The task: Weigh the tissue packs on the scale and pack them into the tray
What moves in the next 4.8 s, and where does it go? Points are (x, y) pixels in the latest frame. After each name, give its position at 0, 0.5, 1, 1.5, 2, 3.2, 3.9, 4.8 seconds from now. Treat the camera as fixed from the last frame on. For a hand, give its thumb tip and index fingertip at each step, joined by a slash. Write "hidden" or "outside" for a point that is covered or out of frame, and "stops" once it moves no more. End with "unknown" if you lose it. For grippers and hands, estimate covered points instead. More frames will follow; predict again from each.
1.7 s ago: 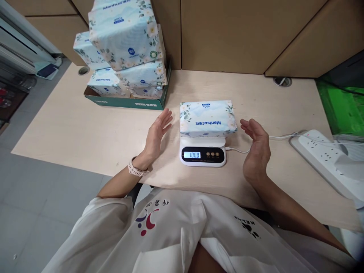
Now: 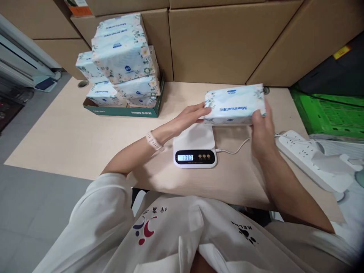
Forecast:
floral Manhua tissue pack: (235, 105) (278, 107) (307, 104) (296, 102) stops
floral Manhua tissue pack: (121, 55) (121, 55) (121, 55) (121, 57) (194, 115) (195, 122) stops
left hand: (214, 108)/(218, 107) (248, 93)/(245, 91) (68, 55)/(58, 42) (70, 40)/(112, 51) (171, 135)/(178, 111) (157, 125)/(162, 115) stops
right hand: (250, 111)/(257, 95) (234, 116)/(238, 107) (258, 99)/(257, 99) (139, 37)/(134, 33) (223, 128)/(215, 107) (234, 142)/(227, 120) (232, 142)/(225, 121) (231, 142)/(224, 122)

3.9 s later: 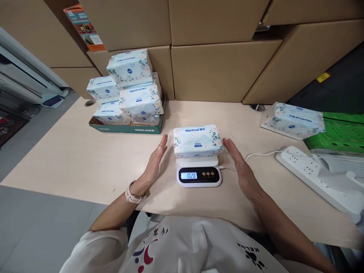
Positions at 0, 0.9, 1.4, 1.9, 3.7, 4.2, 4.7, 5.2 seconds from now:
floral Manhua tissue pack: (293, 121) (293, 121) (293, 121) (293, 121) (281, 113) (287, 111) stops
floral Manhua tissue pack: (197, 141) (197, 141) (197, 141) (197, 141) (251, 111) (254, 116) stops
floral Manhua tissue pack: (141, 101) (141, 101) (141, 101) (141, 101) (141, 101) (141, 101) (146, 104) (198, 143)
left hand: (160, 144)/(166, 133) (160, 144)/(168, 132) (160, 144)/(168, 132) (161, 144)/(168, 133) (240, 107)/(238, 107) (175, 87)/(174, 75) (123, 101)/(135, 91) (176, 148)/(179, 134)

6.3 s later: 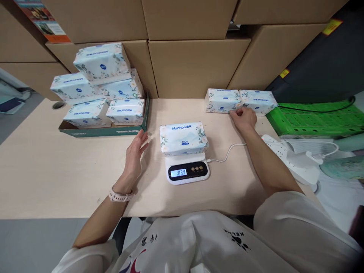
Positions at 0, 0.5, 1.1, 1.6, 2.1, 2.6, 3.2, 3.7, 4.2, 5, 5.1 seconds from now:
floral Manhua tissue pack: (183, 139) (183, 139) (183, 139) (183, 139) (183, 139) (183, 139) (246, 91) (270, 84) (255, 92) stops
floral Manhua tissue pack: (126, 111) (126, 111) (126, 111) (126, 111) (126, 111) (126, 111) (126, 111) (126, 111) (126, 111) (118, 111) (119, 106)
left hand: (140, 135)/(143, 129) (141, 137)/(148, 131) (135, 137)/(155, 130) (141, 143)/(161, 133) (144, 143)/(164, 136) (142, 142)/(160, 135) (230, 89)/(229, 84) (258, 85)/(249, 88) (100, 107)/(102, 104) (99, 116)/(106, 119) (88, 114)/(99, 115)
right hand: (232, 112)/(234, 114) (201, 116)/(202, 113) (236, 144)/(217, 133) (224, 151)/(207, 134) (223, 151)/(207, 134) (222, 150)/(206, 134) (262, 89)/(263, 80) (300, 69)/(271, 66) (151, 111)/(147, 101) (136, 120)/(127, 93) (140, 121)/(127, 89)

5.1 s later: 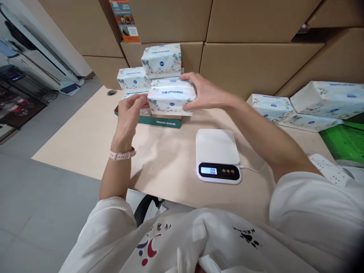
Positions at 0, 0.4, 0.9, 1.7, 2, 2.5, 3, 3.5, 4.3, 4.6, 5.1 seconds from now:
floral Manhua tissue pack: (172, 97) (226, 138) (226, 137) (226, 137) (226, 137) (226, 137) (226, 137) (226, 137) (286, 89) (286, 90) (287, 93)
left hand: (149, 100)/(154, 102) (204, 145)/(204, 139) (186, 131)/(193, 131) (184, 128)/(194, 128) (184, 129)/(194, 128) (184, 129)/(195, 128) (184, 129)/(195, 128) (199, 148)/(200, 129) (275, 99)/(271, 76) (264, 103)/(258, 85) unknown
right hand: (185, 113)/(179, 83) (232, 154)/(230, 119) (278, 159)/(271, 137) (271, 164)/(257, 139) (266, 166)/(250, 140) (262, 166)/(249, 139) (262, 166)/(249, 139) (259, 167)/(251, 140) (283, 101)/(315, 83) (280, 100)/(295, 84) unknown

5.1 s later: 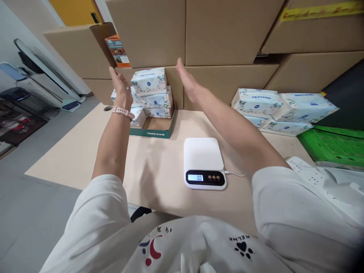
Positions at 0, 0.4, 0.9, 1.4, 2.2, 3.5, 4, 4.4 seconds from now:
floral Manhua tissue pack: (149, 80) (160, 78) (207, 141) (207, 143) stops

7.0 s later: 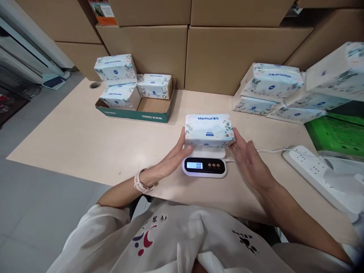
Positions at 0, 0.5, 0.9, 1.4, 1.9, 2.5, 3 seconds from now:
left hand: (190, 146)/(189, 123) (159, 129)/(162, 114) (161, 129)/(168, 117) (162, 128)/(172, 120) (168, 127)/(175, 136) (166, 125)/(173, 139) (171, 128)/(173, 134)
right hand: (250, 138)/(230, 125) (262, 151)/(257, 132) (260, 152)/(251, 134) (260, 153)/(249, 135) (260, 153)/(247, 136) (258, 152)/(245, 137) (258, 150)/(245, 143)

